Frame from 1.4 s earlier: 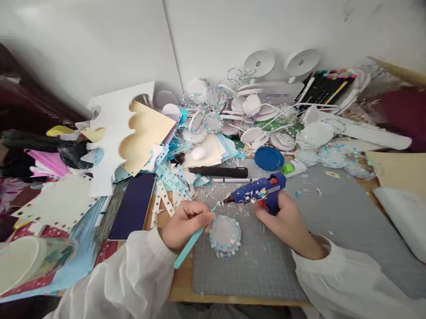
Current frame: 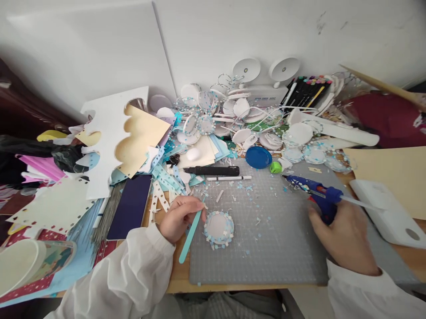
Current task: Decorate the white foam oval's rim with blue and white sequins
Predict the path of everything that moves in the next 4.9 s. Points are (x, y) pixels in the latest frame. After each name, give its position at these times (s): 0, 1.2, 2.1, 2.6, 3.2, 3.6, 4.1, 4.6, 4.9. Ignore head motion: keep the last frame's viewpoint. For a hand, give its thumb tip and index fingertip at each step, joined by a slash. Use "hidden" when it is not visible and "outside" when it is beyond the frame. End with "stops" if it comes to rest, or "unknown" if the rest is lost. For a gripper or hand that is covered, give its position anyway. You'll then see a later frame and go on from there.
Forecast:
teal tweezers: (190, 235) (271, 190) (247, 197) (248, 197) (243, 196) stops
left hand: (204, 203)/(204, 222) (222, 238)/(221, 202) (227, 245)/(222, 215) (227, 246)/(223, 216) (226, 247)/(223, 216) (227, 249)/(224, 217) (227, 246)/(224, 216) (225, 244)/(224, 216) (225, 243)/(224, 216)
right hand: (311, 207)/(323, 203) (251, 186)/(250, 186) (236, 202)/(237, 205) (238, 203)/(236, 206) (236, 199)/(237, 202) (235, 200)/(236, 203) (236, 196)/(237, 200) (233, 199)/(235, 202) (237, 194)/(237, 197)

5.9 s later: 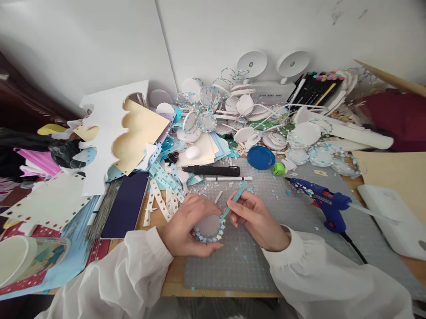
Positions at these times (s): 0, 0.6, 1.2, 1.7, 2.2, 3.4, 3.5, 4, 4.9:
teal tweezers: (234, 200) (241, 194) (252, 184) (240, 201) (238, 203) (245, 187) (242, 190) (219, 183) (245, 192)
white foam oval with sequined rim: (208, 228) (209, 227) (216, 243) stops
left hand: (222, 247)/(224, 214) (220, 247)/(222, 219) (221, 276)/(234, 227) (211, 218)/(211, 210) (211, 212)/(205, 216) (189, 195)/(187, 212) (191, 195)/(190, 197) (179, 196)/(186, 207) (214, 210)/(216, 211)
right hand: (229, 201)/(231, 204) (237, 193)/(238, 194) (249, 186)/(248, 179) (231, 209)/(229, 201) (228, 210)/(227, 203) (235, 190)/(241, 188) (230, 191)/(237, 191) (209, 184)/(215, 187) (237, 190)/(248, 196)

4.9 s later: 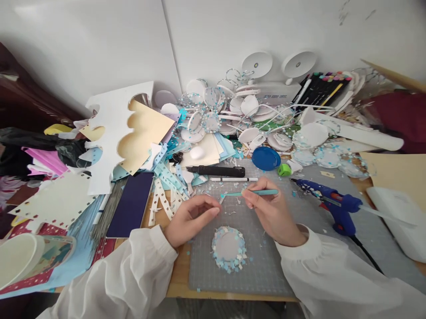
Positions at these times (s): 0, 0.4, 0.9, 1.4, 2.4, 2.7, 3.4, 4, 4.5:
teal tweezers: (252, 193) (245, 200) (247, 198) (249, 198) (260, 192) (258, 200) (270, 198) (332, 219) (301, 213)
left hand: (220, 211)/(221, 212) (219, 206)/(218, 210) (214, 204)/(215, 207) (216, 207)/(218, 208) (213, 202)/(214, 215) (215, 203)/(219, 206) (215, 203)/(211, 205) (212, 205)/(209, 204) (202, 200)/(206, 216)
right hand: (244, 191)/(255, 197) (238, 201)/(250, 205) (240, 198)/(253, 203) (243, 197)/(253, 200) (252, 190)/(264, 196) (244, 200)/(255, 202) (251, 198)/(262, 197) (306, 211)/(319, 216) (293, 204)/(295, 211)

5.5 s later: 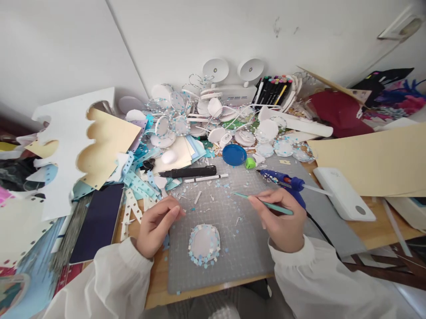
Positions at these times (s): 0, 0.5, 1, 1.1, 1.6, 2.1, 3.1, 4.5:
teal tweezers: (266, 204) (210, 201) (218, 194) (221, 191) (223, 199) (231, 185) (241, 177) (216, 199)
dark blue smartphone: (97, 222) (97, 222) (97, 222) (97, 222) (97, 222) (97, 222) (97, 222) (106, 203)
left hand: (176, 208)/(183, 218) (184, 213)/(187, 207) (184, 210)/(183, 215) (183, 208)/(184, 214) (175, 203)/(168, 215) (155, 203)/(172, 201) (193, 179)/(196, 180) (118, 207)/(90, 200)
right hand: (252, 199)/(263, 206) (204, 197)/(216, 201) (210, 191)/(222, 197) (213, 188)/(226, 195) (207, 201)/(216, 203) (219, 184)/(227, 186) (234, 171)/(240, 177) (248, 224)/(238, 211)

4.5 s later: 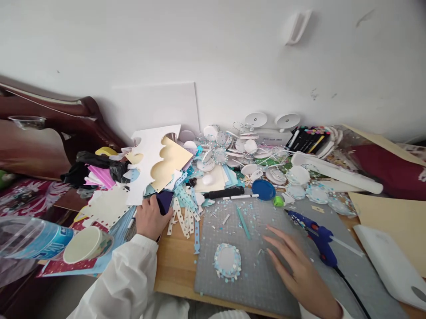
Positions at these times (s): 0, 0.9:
dark blue smartphone: (163, 201) (162, 218)
left hand: (170, 206)/(155, 196) (139, 215)/(147, 209)
right hand: (272, 253)/(263, 239) (297, 277)/(291, 265)

